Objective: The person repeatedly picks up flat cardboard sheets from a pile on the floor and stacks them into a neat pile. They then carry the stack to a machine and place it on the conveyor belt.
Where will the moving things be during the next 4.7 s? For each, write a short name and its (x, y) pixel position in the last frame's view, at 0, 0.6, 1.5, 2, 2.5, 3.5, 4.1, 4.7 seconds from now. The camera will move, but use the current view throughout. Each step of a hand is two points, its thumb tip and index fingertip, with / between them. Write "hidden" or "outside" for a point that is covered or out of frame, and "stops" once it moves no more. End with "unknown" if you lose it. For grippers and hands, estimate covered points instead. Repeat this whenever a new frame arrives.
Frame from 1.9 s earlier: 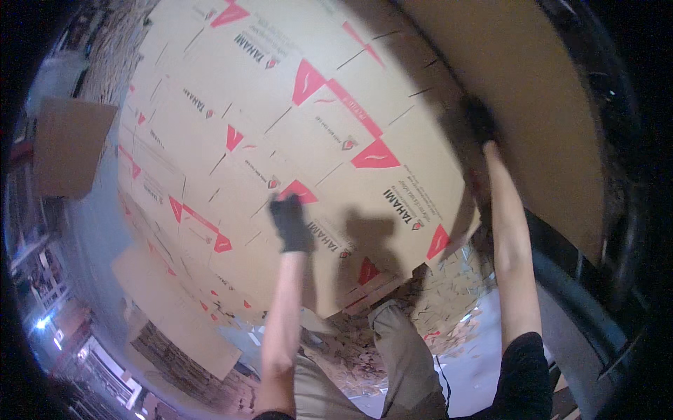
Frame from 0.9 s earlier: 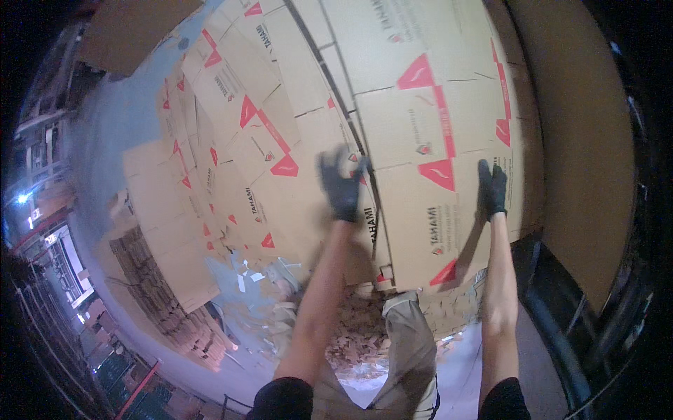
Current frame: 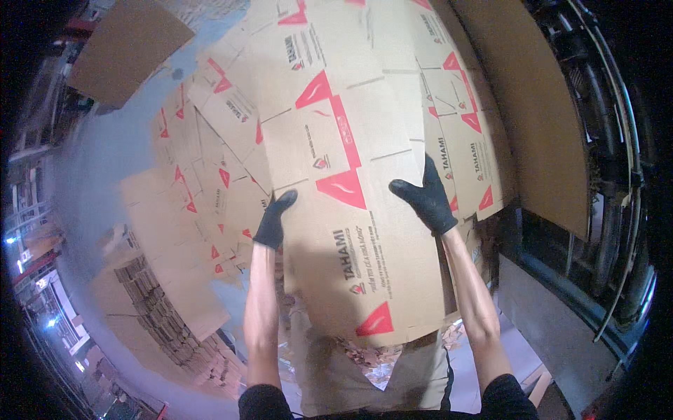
first bundle of printed cardboard sheets: (342, 152) (304, 165) hidden outside outside outside outside outside
left hand: (291, 193)/(292, 187) (335, 205)/(312, 191) unknown
right hand: (393, 181)/(411, 150) (362, 233)/(371, 211) unknown

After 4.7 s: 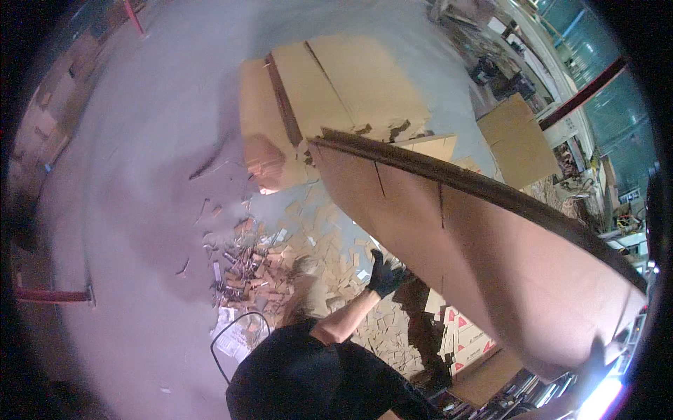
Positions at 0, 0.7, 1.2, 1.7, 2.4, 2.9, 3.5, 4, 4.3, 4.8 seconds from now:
first bundle of printed cardboard sheets: (478, 247) (245, 91) (261, 106) (260, 108) (268, 105) hidden hidden hidden hidden hidden
second bundle of printed cardboard sheets: (450, 241) (450, 241) (450, 241) (450, 241) (450, 241) (450, 241) (448, 252) (491, 237) (501, 295) (497, 311)
left hand: (373, 249)/(392, 256) (203, 94)/(219, 93) (245, 139)/(241, 138) (248, 139)/(251, 141) (267, 208)/(270, 201) (365, 242)/(363, 245) (442, 237)/(440, 243) (496, 196)/(492, 192) (499, 237)/(493, 236) (503, 280)/(505, 276)
right hand: (555, 309)/(568, 301) (307, 219)/(310, 218) (278, 166)/(277, 168) (277, 177)/(281, 176) (290, 230)/(295, 235) (385, 290)/(381, 295) (412, 301)/(410, 306) (467, 267)/(468, 267) (494, 335)/(490, 334) (475, 346)/(474, 350)

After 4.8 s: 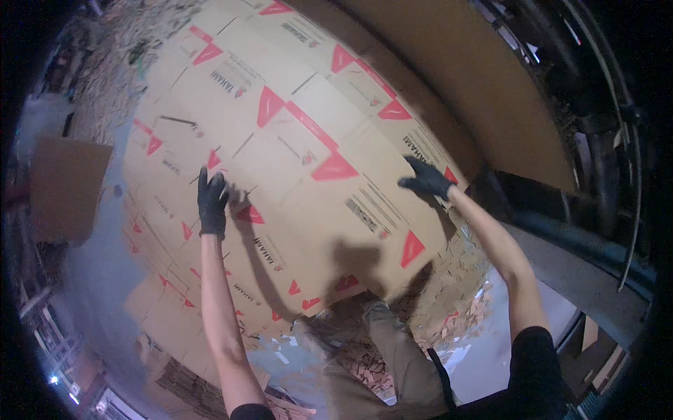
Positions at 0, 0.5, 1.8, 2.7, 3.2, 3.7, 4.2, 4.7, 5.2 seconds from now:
second bundle of printed cardboard sheets: (294, 147) (303, 144) (354, 122) (383, 127) (320, 151) (343, 145) (335, 147) (292, 143) (330, 135)
left hand: (217, 183)/(207, 172) (250, 214)/(250, 210) (294, 170)/(275, 169) (363, 144)/(348, 141) (293, 183)/(272, 178) (312, 177)/(286, 180) (324, 202)/(323, 197) (359, 243)/(311, 235) (364, 169)/(350, 167)
right hand: (403, 179)/(407, 154) (412, 135)/(428, 125) (407, 138)/(416, 129) (421, 147)/(428, 143) (359, 167)/(377, 158) (384, 155)/(390, 151) (387, 160)/(393, 156) (360, 165)/(354, 157) (378, 192)/(375, 170)

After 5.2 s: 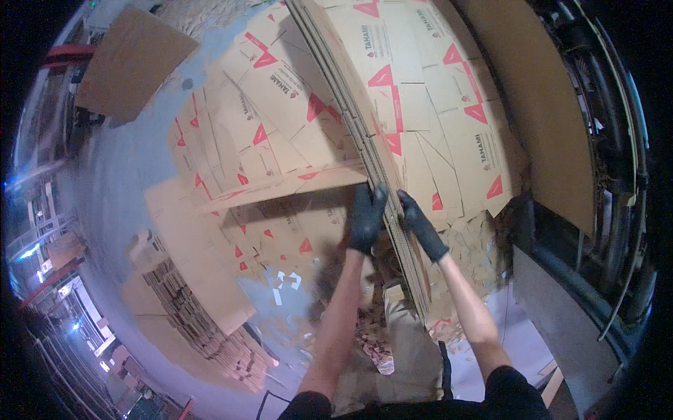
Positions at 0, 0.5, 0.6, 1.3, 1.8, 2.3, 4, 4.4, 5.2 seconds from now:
second bundle of printed cardboard sheets: (368, 147) (366, 124) (357, 129) (498, 343) (535, 343) (457, 353) (403, 395) (299, 411) (184, 361)
left hand: (389, 194)/(378, 186) (329, 127)/(320, 106) (343, 130)/(334, 106) (409, 419)/(420, 406) (384, 415)/(391, 405) (395, 383)/(402, 367) outside outside/(280, 408) (194, 384)/(193, 379)
right hand: (397, 215)/(402, 192) (423, 249)/(432, 220) (419, 252)/(426, 224) outside/(534, 415) outside outside outside unknown

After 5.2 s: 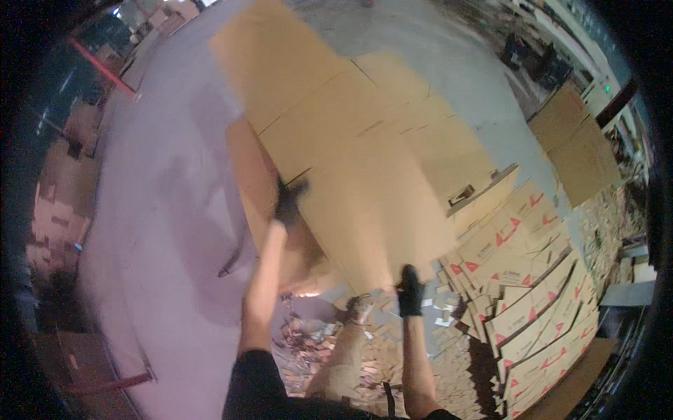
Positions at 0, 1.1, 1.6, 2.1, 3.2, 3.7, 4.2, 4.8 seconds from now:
second bundle of printed cardboard sheets: (336, 163) (452, 163) hidden hidden hidden hidden hidden hidden
third bundle of printed cardboard sheets: hidden (556, 325) (555, 361) (561, 343) (560, 360) (549, 367) (559, 372) (558, 339)
left hand: (299, 180)/(299, 175) (432, 288)/(432, 276) (531, 358)/(531, 349) (533, 349)/(533, 342) (530, 336)/(526, 333) (546, 346)/(547, 337) (534, 380)/(532, 378) (536, 333)/(533, 332)
right hand: (402, 278)/(402, 271) (455, 361)/(456, 362) (513, 392)/(511, 397) (530, 377)/(525, 380) (540, 405)/(540, 405) (534, 400)/(533, 400) (525, 400)/(521, 404) (530, 373)/(531, 375)

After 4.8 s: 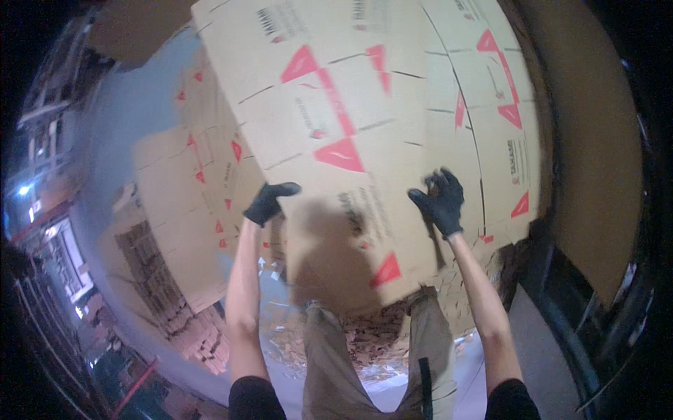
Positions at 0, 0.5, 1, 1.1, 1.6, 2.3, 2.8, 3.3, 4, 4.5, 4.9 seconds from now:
third bundle of printed cardboard sheets: (331, 121) (324, 134) (223, 166) (225, 165) (336, 89) (368, 119) (369, 122) (346, 125) (304, 184) (325, 175) (329, 189)
left hand: (290, 190)/(296, 187) (305, 182)/(313, 176) (319, 335)/(298, 313) (344, 348)/(320, 323) (411, 243)/(397, 213) (389, 172)/(381, 142) (371, 177)/(363, 153) (383, 199)/(380, 193) (350, 252)/(349, 244) (366, 190)/(367, 199) (400, 221)/(373, 178)
right hand: (412, 196)/(433, 179) (396, 181)/(428, 170) (395, 216)/(398, 203) (395, 217)/(394, 206) (386, 276)/(414, 241) (412, 172)/(444, 126) (446, 179)/(444, 157) (432, 185)/(426, 173) (450, 142)/(454, 124) (439, 214)/(452, 201) (463, 213)/(459, 194)

